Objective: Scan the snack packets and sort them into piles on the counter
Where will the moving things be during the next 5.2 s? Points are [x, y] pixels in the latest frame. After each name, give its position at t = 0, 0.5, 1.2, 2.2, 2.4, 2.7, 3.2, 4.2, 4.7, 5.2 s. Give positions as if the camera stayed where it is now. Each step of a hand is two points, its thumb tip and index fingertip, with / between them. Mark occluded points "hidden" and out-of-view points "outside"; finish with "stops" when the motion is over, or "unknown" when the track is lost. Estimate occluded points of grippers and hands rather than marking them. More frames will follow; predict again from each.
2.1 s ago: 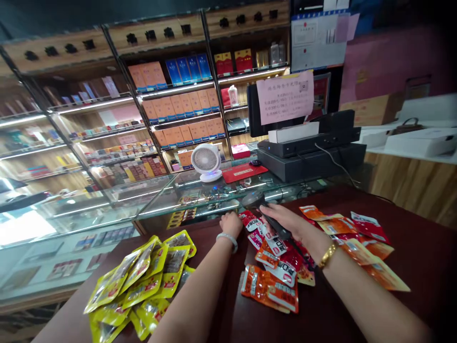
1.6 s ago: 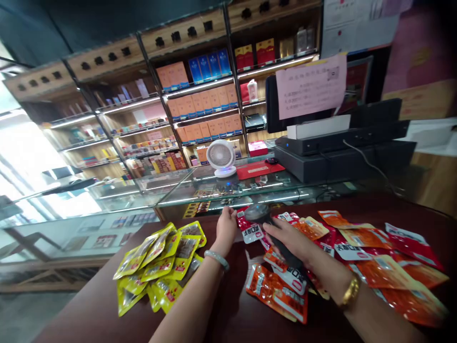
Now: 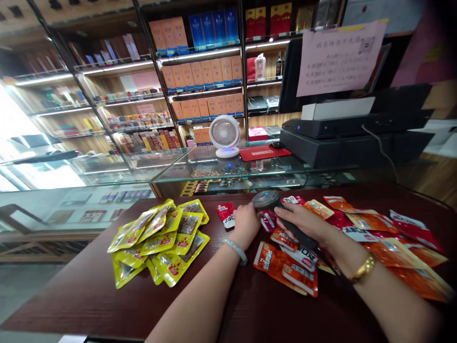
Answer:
handheld barcode scanner: [281, 213] [282, 209] [281, 210] [278, 213] [275, 216] [275, 217] [273, 219] [286, 210] [283, 211] [282, 210]
magenta snack packet: [268, 220] [243, 202] [230, 204] [230, 204] [230, 204] [230, 204] [230, 204] [230, 204] hidden hidden
orange snack packet: [269, 259] [269, 259] [269, 259] [236, 215] [232, 209] [235, 211] [237, 214] [215, 212] stops
orange snack packet: [284, 239] [284, 239] [284, 239] [284, 239] [284, 239] [284, 239] [284, 239] [272, 229] [247, 209] [243, 209]
left hand: [259, 213]/[256, 212] [230, 199]/[229, 202] [214, 197]/[212, 196] [228, 210]/[223, 206] [225, 204]/[219, 203] [226, 206]/[221, 204] [229, 207]/[224, 204] [273, 230]/[260, 222] [244, 216]/[234, 206] [240, 213]/[230, 205]
right hand: [273, 208]/[280, 218] [273, 206]/[281, 217] [275, 206]/[281, 216] [272, 211]/[280, 223] [269, 214]/[277, 225] [269, 215]/[274, 225] [267, 216]/[277, 229] [280, 204]/[287, 217] [277, 208]/[284, 219] [276, 208]/[284, 219]

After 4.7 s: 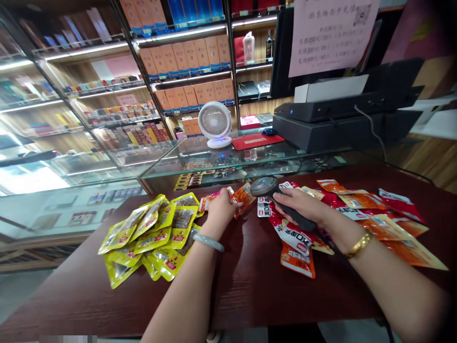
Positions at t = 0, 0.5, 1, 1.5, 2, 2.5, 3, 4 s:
handheld barcode scanner: [278, 197] [278, 197] [280, 194] [290, 187] [288, 192] [281, 196] [280, 198] [271, 209]
orange snack packet: [242, 198] [238, 199] [227, 196] [226, 198] hidden hidden hidden hidden
red and white snack packet: [267, 207] [267, 207] [267, 207] [272, 201] [242, 190] [232, 195] [210, 200] [210, 200]
orange snack packet: hidden hidden hidden hidden [270, 217] [270, 217] [270, 217] [241, 217]
left hand: [240, 205]/[229, 197] [235, 203]/[225, 196] [245, 199]/[237, 192] [271, 194]/[258, 190] [235, 192]/[226, 190] [226, 194]/[217, 189] [246, 201]/[241, 195] [232, 195]/[232, 196]
right hand: [272, 194]/[280, 205] [271, 195]/[280, 205] [275, 190]/[283, 204] [284, 180]/[289, 196] [280, 186]/[285, 200] [275, 192]/[281, 203] [273, 194]/[281, 205] [266, 208]/[272, 215]

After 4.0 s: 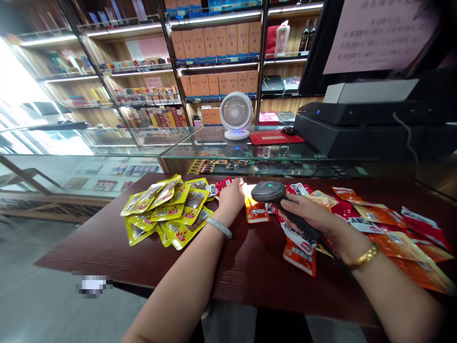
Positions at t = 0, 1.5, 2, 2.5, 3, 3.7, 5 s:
handheld barcode scanner: [282, 203] [292, 195] [290, 196] [288, 198] [305, 189] [310, 188] [278, 244]
orange snack packet: [254, 203] [228, 217] stops
red snack packet: hidden [260, 194] [252, 193] [237, 204] [256, 220] stops
orange snack packet: hidden [281, 201] [281, 201] [281, 201] [281, 201] [281, 193] [232, 188]
left hand: [243, 185]/[243, 187] [254, 203]/[248, 192] [247, 198]/[241, 190] [232, 195]/[231, 195] [262, 199]/[256, 192] [274, 192]/[265, 179] [239, 193]/[234, 181]
right hand: [278, 201]/[282, 210] [288, 191]/[294, 205] [286, 195]/[290, 204] [284, 197]/[288, 204] [301, 183]/[305, 198] [306, 180]/[308, 194] [278, 251]/[275, 254]

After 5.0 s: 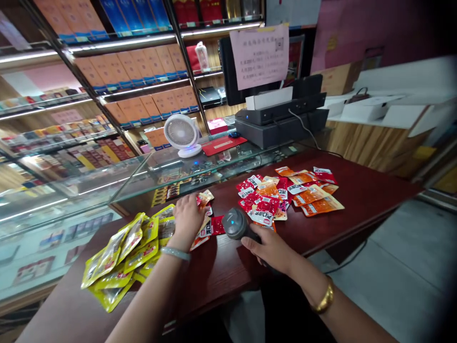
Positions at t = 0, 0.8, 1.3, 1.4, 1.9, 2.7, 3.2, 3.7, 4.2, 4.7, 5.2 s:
handheld barcode scanner: [244, 232] [296, 226] [282, 231] [279, 232] [266, 248] [289, 238] [263, 238] [266, 238] [285, 237] [281, 241] [278, 244]
orange snack packet: [198, 206] [194, 218] [194, 218] [194, 218] [194, 218] [194, 218] [194, 218] hidden hidden hidden hidden
red and white snack packet: [261, 214] [257, 208] [251, 214] [247, 216] [206, 215] [203, 222] [203, 222] hidden hidden hidden hidden
orange snack packet: [265, 231] [265, 231] [265, 231] [265, 231] [265, 231] [250, 220] [234, 222] [205, 213] [200, 216] stops
red and white snack packet: hidden hidden hidden hidden [250, 202] [250, 202] [250, 202] [250, 202] [246, 202] [243, 213] [244, 214]
left hand: [207, 206]/[200, 198] [257, 221]/[248, 206] [249, 229]/[242, 216] [244, 229]/[236, 216] [211, 218]/[202, 206] [250, 233]/[238, 225] [232, 233]/[221, 227] [218, 215]/[207, 202] [260, 237]/[256, 215] [246, 220]/[229, 219] [245, 213]/[228, 211]
right hand: [244, 238]/[245, 241] [292, 224]/[293, 235] [279, 231]/[280, 242] [275, 232]/[276, 242] [264, 257]/[260, 254] [286, 244]/[290, 255] [259, 244]/[261, 250] [263, 245]/[263, 248] [282, 243]/[287, 252] [279, 247]/[281, 254] [274, 250]/[277, 256]

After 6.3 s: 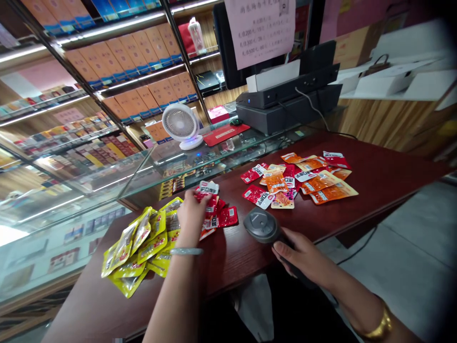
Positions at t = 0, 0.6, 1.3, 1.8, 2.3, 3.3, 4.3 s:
handheld barcode scanner: [273, 236] [287, 234] [279, 232] [263, 224] [266, 206] [268, 210] [302, 215]
red and white snack packet: [207, 197] [197, 205] [197, 205] hidden hidden hidden hidden
red and white snack packet: [258, 197] [263, 196] [251, 197] [213, 196] [197, 203] stops
red and white snack packet: [251, 175] [251, 175] [251, 175] [251, 175] [251, 175] [244, 182] [226, 193]
left hand: [209, 196]/[200, 196] [261, 194]/[252, 183] [246, 194]/[242, 193] [211, 193]/[207, 191] [238, 183]/[233, 177] [240, 183]/[236, 181] [269, 187]/[262, 189]
right hand: [270, 242]/[269, 246] [285, 240]/[286, 246] [277, 238]/[277, 243] [259, 231]/[261, 234] [264, 206]/[268, 216] [266, 210]/[269, 221] [300, 213]/[298, 222]

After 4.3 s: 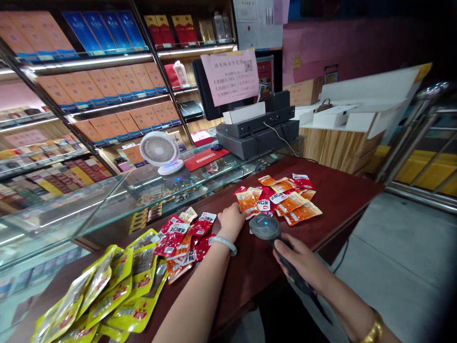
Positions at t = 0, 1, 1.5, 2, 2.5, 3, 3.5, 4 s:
handheld barcode scanner: [276, 241] [250, 242] [268, 236] [274, 231] [253, 243] [276, 248] [293, 242] [265, 258]
orange snack packet: [247, 202] [192, 225] [203, 221] stops
orange snack packet: hidden [251, 198] [251, 198] [244, 211] [209, 232] [206, 238] stops
magenta snack packet: [258, 223] [258, 223] [258, 223] [258, 223] [258, 223] [258, 223] [249, 221] [228, 231]
left hand: [248, 212]/[241, 214] [186, 234]/[182, 227] [249, 204]/[240, 203] [241, 222]/[233, 212] [212, 242]/[205, 225] [244, 230]/[238, 222] [244, 227]/[245, 232] [224, 232]/[227, 242]
right hand: [272, 239]/[273, 248] [247, 241]/[248, 250] [265, 234]/[266, 244] [271, 229]/[272, 243] [249, 244]/[253, 255] [273, 247]/[273, 257] [290, 242]/[288, 253] [263, 262]/[266, 272]

